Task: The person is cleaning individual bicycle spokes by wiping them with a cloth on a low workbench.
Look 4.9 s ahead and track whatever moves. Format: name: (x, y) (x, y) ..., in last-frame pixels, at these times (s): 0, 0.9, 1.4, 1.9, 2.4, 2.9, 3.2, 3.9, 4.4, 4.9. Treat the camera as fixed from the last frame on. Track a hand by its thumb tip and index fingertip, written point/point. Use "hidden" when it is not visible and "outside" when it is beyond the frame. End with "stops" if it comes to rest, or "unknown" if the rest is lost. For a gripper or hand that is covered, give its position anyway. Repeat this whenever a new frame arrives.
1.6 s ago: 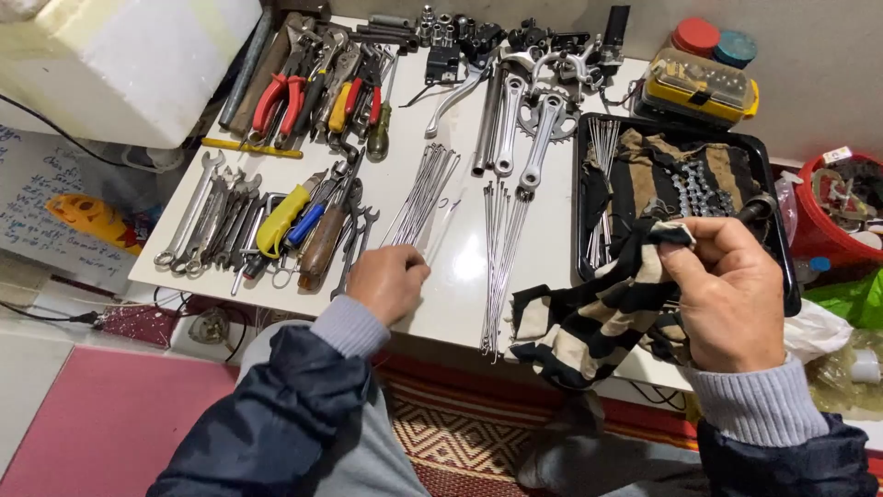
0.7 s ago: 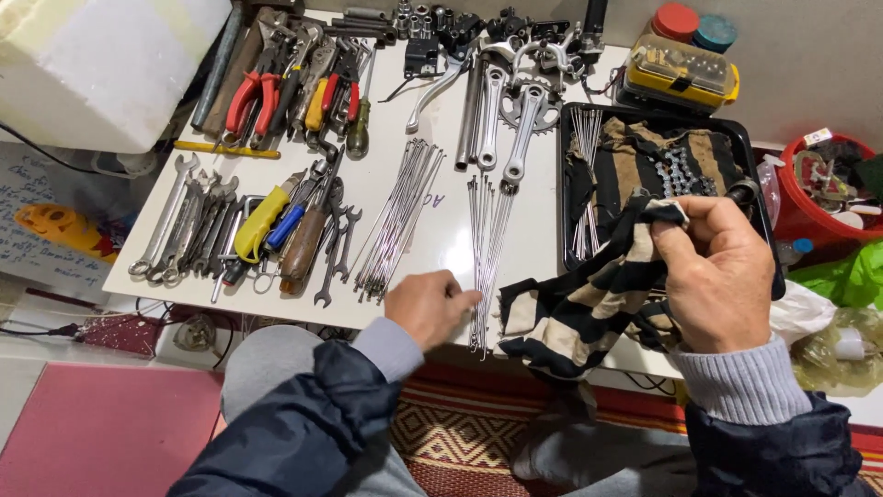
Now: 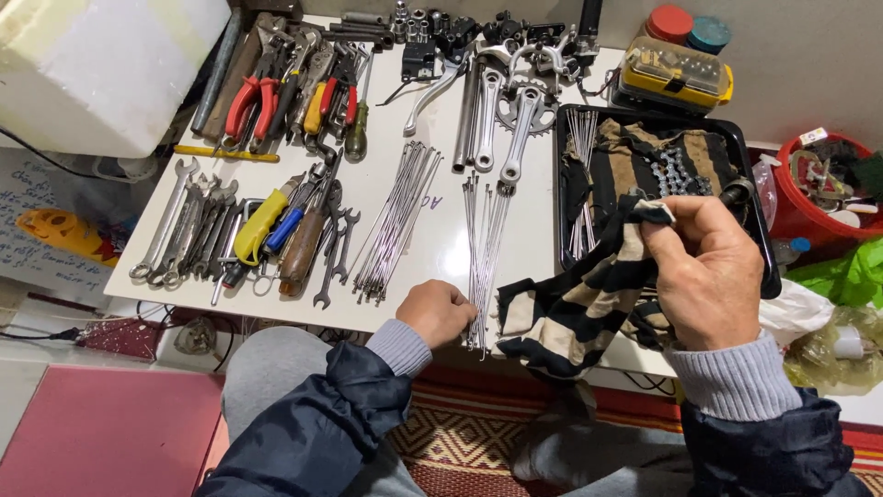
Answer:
black and beige striped cloth: (582, 294) (543, 284) (585, 282) (561, 312) (595, 286) (612, 255) (606, 255) (608, 260) (565, 266) (594, 260)
silver bicycle spoke: (477, 276) (559, 225) (600, 306) (583, 218) (600, 240) (612, 227) (622, 209) (605, 239) (606, 192) (589, 225)
left hand: (469, 313)/(460, 318) (533, 320)/(541, 296) (554, 399)/(563, 387) (537, 331)/(533, 311) (536, 332)/(538, 310) (550, 286)/(562, 281) (542, 284)/(552, 282) (541, 299)/(540, 302) (548, 251)/(548, 247) (541, 273)/(542, 267)
right hand: (650, 224)/(652, 211) (555, 268)/(555, 243) (665, 200)/(654, 193) (560, 242)/(568, 230) (638, 177)/(645, 171) (693, 150)/(700, 150) (658, 179)/(659, 174) (701, 170)/(699, 164) (569, 209)/(585, 200) (663, 179)/(665, 186)

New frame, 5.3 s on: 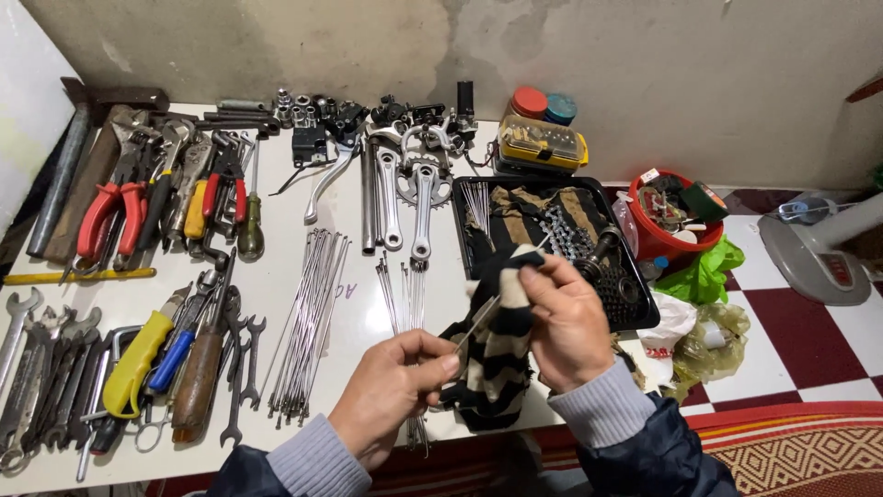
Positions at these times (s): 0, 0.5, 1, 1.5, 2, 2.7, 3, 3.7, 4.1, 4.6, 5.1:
silver bicycle spoke: (494, 298) (496, 323) (487, 333) (486, 346) (483, 347) (476, 361) (476, 360) (472, 358) (465, 352) (464, 367) (462, 353)
left hand: (454, 366)/(455, 362) (460, 372)/(465, 382) (463, 379)/(456, 385) (470, 393)/(462, 391) (470, 382)/(477, 387) (472, 408)/(456, 401) (468, 388)/(470, 393) (465, 394)/(455, 389) (466, 389)/(454, 387) (469, 391)/(460, 390) (460, 370)/(464, 373)
right hand: (529, 276)/(521, 258) (567, 255)/(567, 245) (563, 258)/(554, 249) (562, 259)/(551, 246) (566, 261)/(553, 245) (547, 267)/(535, 253) (546, 269)/(534, 254) (538, 273)/(525, 256) (530, 277)/(515, 260) (540, 269)/(522, 253) (528, 279)/(510, 258)

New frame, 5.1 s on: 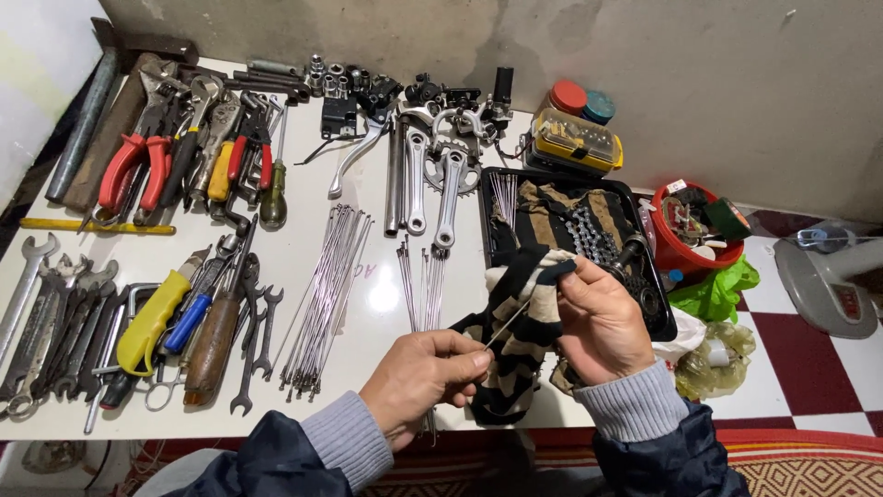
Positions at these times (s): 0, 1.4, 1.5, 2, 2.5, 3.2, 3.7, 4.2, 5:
black and beige striped cloth: (519, 331) (517, 333) (516, 333) (515, 330) (490, 345) (518, 325) (498, 341) (490, 356) (488, 322)
silver bicycle spoke: (488, 345) (488, 333) (487, 329) (480, 315) (481, 318) (499, 335) (515, 290) (520, 267) (484, 343)
left hand: (484, 361)/(487, 366) (481, 346)/(473, 363) (479, 341)/(465, 361) (469, 335)/(462, 351) (478, 333)/(468, 353) (471, 376)/(483, 378) (477, 356)/(483, 342) (473, 347)/(481, 336) (486, 360)/(491, 372)
right hand: (565, 278)/(548, 255) (567, 279)/(557, 257) (565, 278)/(558, 256) (576, 271)/(566, 254) (514, 301)/(508, 289) (579, 262)/(569, 252) (532, 288)/(525, 278) (502, 311)/(496, 305) (499, 310)/(492, 296)

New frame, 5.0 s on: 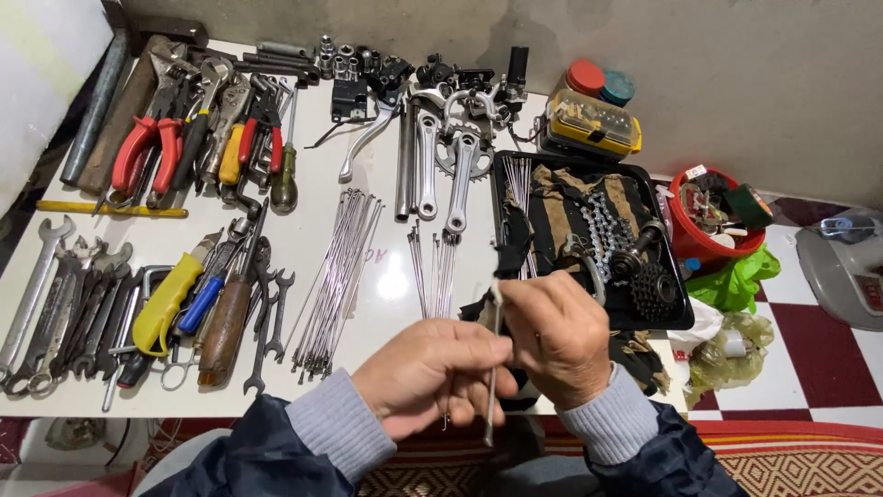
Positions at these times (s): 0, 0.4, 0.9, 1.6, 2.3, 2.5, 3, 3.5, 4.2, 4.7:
black and beige striped cloth: (499, 311) (522, 325) (499, 344) (535, 325) (537, 319) (518, 331) (533, 321) stops
silver bicycle spoke: (495, 331) (492, 282) (520, 260) (545, 293) (541, 297) (538, 278) (538, 299) (508, 272) (515, 275) (522, 281)
left hand: (497, 349)/(502, 361) (489, 355)/(498, 356) (478, 342)/(494, 346) (493, 368)/(499, 364) (483, 372)/(493, 376) (479, 346)/(491, 351) (484, 372)/(487, 380) (454, 307)/(463, 307) (449, 303)/(458, 301) (455, 312)/(462, 312)
right hand: (510, 299)/(504, 284) (565, 281)/(560, 266) (499, 308)/(494, 291) (587, 256)/(578, 251) (598, 245)/(597, 240) (545, 276)/(543, 273) (592, 250)/(589, 241) (577, 251)/(580, 249) (584, 253)/(594, 233) (607, 250)/(610, 242)

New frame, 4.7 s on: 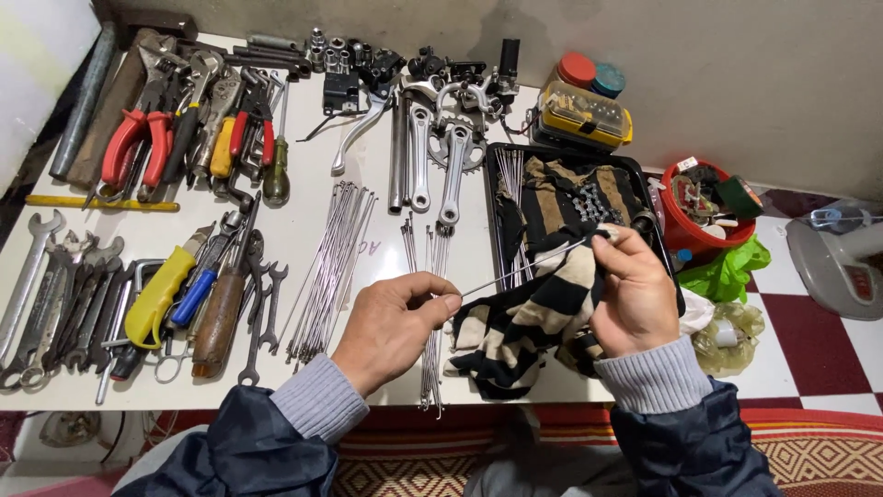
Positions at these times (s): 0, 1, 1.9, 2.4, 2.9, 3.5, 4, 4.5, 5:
black and beige striped cloth: (527, 318) (517, 322) (514, 322) (514, 323) (510, 327) (521, 317) (520, 329) (542, 308) (525, 314)
silver bicycle spoke: (516, 271) (335, 271) (343, 253) (344, 263) (344, 263) hidden hidden hidden hidden
silver bicycle spoke: hidden hidden hidden hidden (422, 311) (439, 282) (546, 225) (561, 271) (574, 220)
left hand: (449, 302)/(456, 302) (384, 282)/(392, 278) (316, 269)/(311, 267) (417, 322)/(391, 331) (412, 318)/(399, 335) (448, 320)/(449, 326) (493, 299)/(505, 301) (496, 332)/(502, 341) (505, 297)/(509, 301)
right hand: (601, 239)/(604, 230) (565, 262)/(565, 245) (571, 262)/(571, 245) (563, 264)/(564, 249) (561, 268)/(559, 253) (573, 248)/(573, 236) (516, 287)/(532, 265) (593, 247)/(609, 227) (538, 292)/(545, 233)

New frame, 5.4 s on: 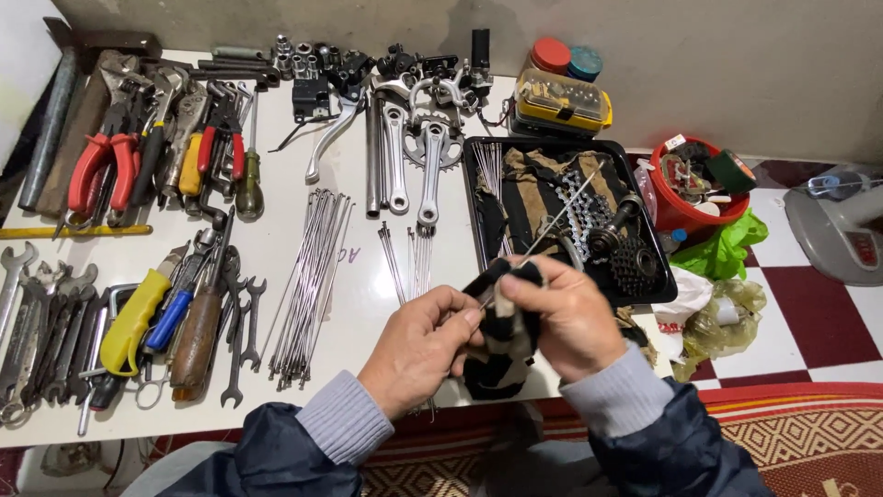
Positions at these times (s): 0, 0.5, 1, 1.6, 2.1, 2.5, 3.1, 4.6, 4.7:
black and beige striped cloth: (502, 329) (538, 312) (505, 319) (507, 324) (530, 306) (527, 301) (519, 311) (509, 319) (508, 317)
silver bicycle spoke: (537, 240) (528, 291) (544, 248) (555, 242) (522, 274) (517, 272) (506, 289) (497, 292) (495, 290)
left hand: (474, 319)/(481, 325) (470, 353)/(472, 357) (469, 319)/(474, 320) (476, 322)/(479, 322) (448, 332)/(450, 330) (442, 333)/(445, 333) (438, 337)/(435, 343) (429, 325)/(423, 352) (432, 322)/(423, 351)
right hand: (508, 283)/(499, 269) (598, 232)/(584, 225) (522, 266)/(525, 278) (525, 274)/(523, 280) (600, 220)/(592, 231) (605, 231)/(597, 206) (588, 254)/(585, 231) (558, 266)/(562, 238) (561, 260)/(566, 233)

